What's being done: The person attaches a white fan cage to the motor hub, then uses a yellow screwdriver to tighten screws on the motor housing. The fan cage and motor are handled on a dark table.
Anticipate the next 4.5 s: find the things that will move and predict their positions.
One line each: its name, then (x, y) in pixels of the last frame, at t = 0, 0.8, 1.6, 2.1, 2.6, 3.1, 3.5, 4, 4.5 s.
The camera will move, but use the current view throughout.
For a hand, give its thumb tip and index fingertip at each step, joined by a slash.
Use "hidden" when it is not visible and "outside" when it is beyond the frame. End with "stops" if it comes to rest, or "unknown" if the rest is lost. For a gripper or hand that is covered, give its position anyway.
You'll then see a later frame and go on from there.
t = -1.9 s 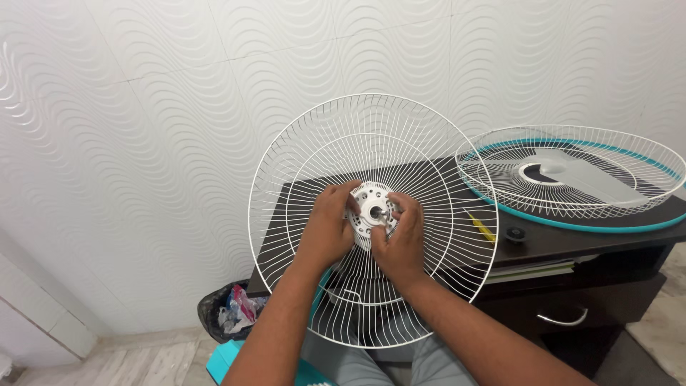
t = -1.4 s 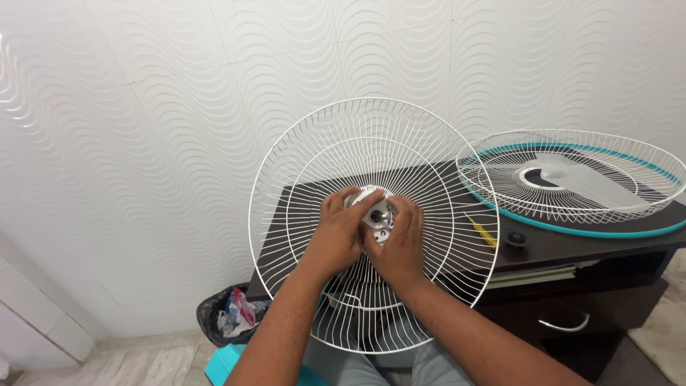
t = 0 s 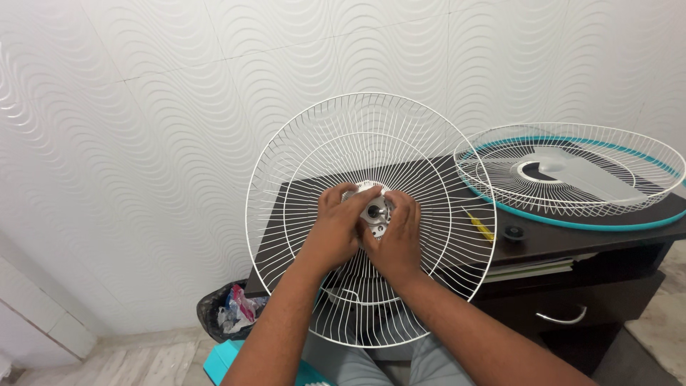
left hand: (359, 225)/(378, 189) (354, 224)/(371, 185) (357, 231)/(378, 188) (350, 224)/(365, 180) (347, 227)/(368, 184) (352, 227)/(370, 185) (351, 222)/(363, 184) (353, 230)/(373, 191) (342, 223)/(360, 182)
right hand: (357, 221)/(387, 194) (377, 226)/(390, 197) (381, 226)/(389, 207) (375, 229)/(391, 204) (366, 230)/(391, 202) (359, 226)/(388, 200) stops

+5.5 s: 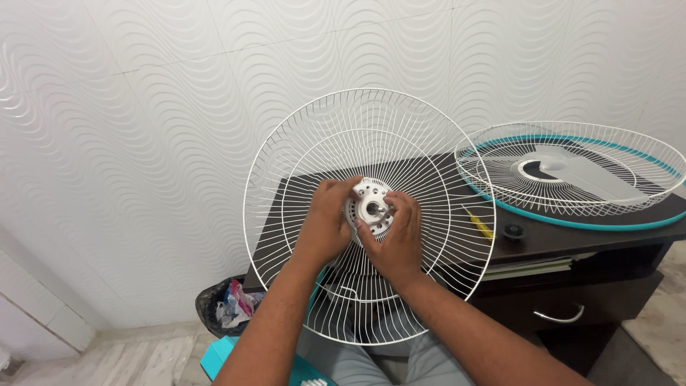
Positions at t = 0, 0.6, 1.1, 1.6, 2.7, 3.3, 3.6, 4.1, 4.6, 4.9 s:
left hand: (341, 217)/(358, 177) (347, 223)/(369, 180) (341, 221)/(363, 177) (342, 217)/(358, 176) (343, 221)/(360, 181) (351, 222)/(366, 187) (358, 218)/(370, 186) (362, 216)/(367, 181) (366, 211)/(368, 193) (365, 210)/(369, 190)
right hand: (360, 222)/(387, 198) (362, 221)/(387, 198) (360, 221)/(388, 197) (360, 221)/(387, 199) (360, 223)/(384, 201) (362, 222)/(384, 200) (364, 226)/(390, 202) (365, 225)/(392, 197) (366, 227)/(387, 197) (374, 220)/(388, 197)

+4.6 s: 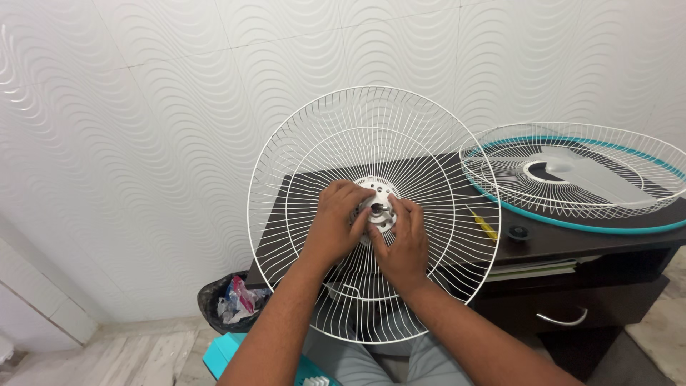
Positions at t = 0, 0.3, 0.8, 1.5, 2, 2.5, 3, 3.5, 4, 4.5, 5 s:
left hand: (370, 211)/(372, 193) (368, 210)/(373, 190) (371, 223)/(374, 188) (364, 224)/(376, 186) (358, 218)/(368, 184) (358, 212)/(369, 188) (364, 218)/(384, 187) (359, 215)/(363, 187) (356, 222)/(379, 189) (354, 217)/(368, 182) (362, 217)/(377, 189)

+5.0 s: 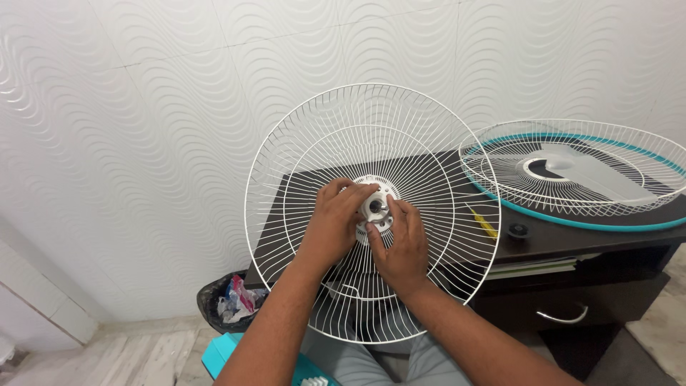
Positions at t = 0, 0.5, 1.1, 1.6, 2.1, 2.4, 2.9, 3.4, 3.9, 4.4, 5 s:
white plastic lock nut: (375, 207) (377, 208) (379, 208) (389, 211) (481, 165) (536, 175) (536, 187) (529, 191) stops
black round blade cap: (517, 231) (517, 231) (517, 231) (517, 231) (517, 231) (517, 231) (517, 231) (517, 231) (517, 211) (557, 188) (546, 200)
left hand: (361, 216)/(376, 187) (362, 217)/(371, 187) (362, 216)/(369, 185) (371, 220)/(375, 200) (371, 221)/(379, 204) (368, 221)/(376, 201) stops
right hand: (368, 226)/(391, 198) (370, 225)/(389, 197) (373, 225)/(392, 199) (385, 227)/(399, 201) (478, 180)/(490, 172) (550, 172)/(552, 185) (554, 188)/(561, 190) (519, 214)/(524, 210) (513, 223)/(521, 203) (542, 186)/(551, 179) (471, 319)/(472, 284)

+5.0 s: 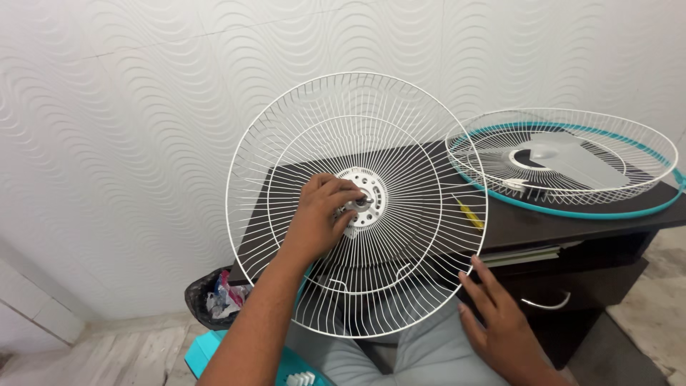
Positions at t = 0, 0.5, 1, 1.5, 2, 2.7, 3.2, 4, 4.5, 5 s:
white wire rear fan cage: (358, 203) (357, 203) (358, 205) (359, 204) (366, 201) (378, 202) (364, 200) (343, 203) (332, 199) (330, 196)
teal fan stand with white motor: (305, 276) (305, 276) (305, 276) (305, 276) (305, 276) (305, 276) (305, 276) (275, 258) (272, 261) (278, 261)
left hand: (355, 217)/(361, 197) (356, 217)/(362, 196) (355, 214)/(359, 192) (348, 213)/(350, 191) (266, 168)/(248, 143) (252, 173)/(253, 163) (238, 185)/(247, 178) (227, 204)/(278, 208) (286, 232)/(294, 233) (289, 229)/(293, 221)
right hand: (460, 311)/(460, 276) (454, 338)/(453, 324) (459, 296)/(458, 287) (381, 272)/(382, 227) (392, 287)/(393, 238) (404, 286)/(401, 243) (437, 268)/(458, 227) (433, 261)/(465, 215) (421, 248)/(440, 222) (422, 257)/(426, 226)

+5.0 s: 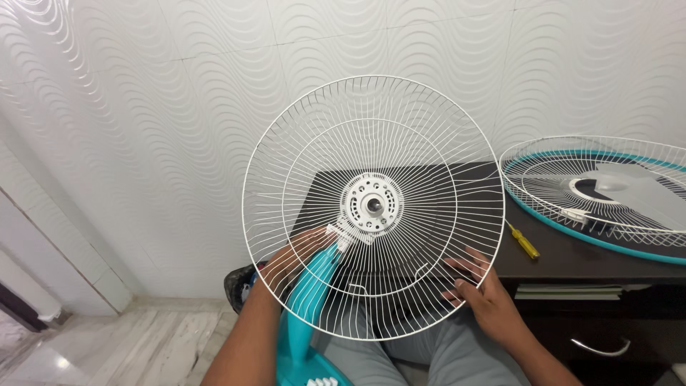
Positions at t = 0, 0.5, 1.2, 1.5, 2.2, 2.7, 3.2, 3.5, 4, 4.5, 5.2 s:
white wire rear fan cage: (373, 207) (375, 207) (375, 209) (376, 208) (378, 223) (487, 153) (599, 160) (654, 170) (645, 185) (653, 184) (653, 184)
teal fan stand with white motor: (324, 265) (322, 269) (323, 269) (326, 267) (321, 272) (335, 266) (343, 261) (343, 257) (341, 260) (331, 262) (351, 267)
yellow screwdriver: (522, 240) (522, 240) (522, 240) (522, 240) (522, 240) (522, 240) (522, 240) (522, 240) (522, 240) (522, 240) (489, 240)
left hand: (329, 235)/(333, 227) (333, 233)/(340, 234) (333, 236)/(337, 236) (331, 236)/(338, 237) (325, 241)/(335, 238) (332, 235)/(342, 239) (331, 237)/(343, 240) (333, 235)/(345, 239) (331, 234)/(342, 238) (329, 234)/(326, 209) (364, 244)/(362, 213)
right hand: (462, 281)/(469, 249) (462, 283)/(470, 249) (459, 286)/(473, 248) (460, 295)/(456, 246) (505, 278)/(496, 245) (619, 263)/(614, 225) (675, 222)/(656, 205) outside/(683, 195) (676, 189)/outside (558, 217)/(568, 205) (489, 247)/(482, 228)

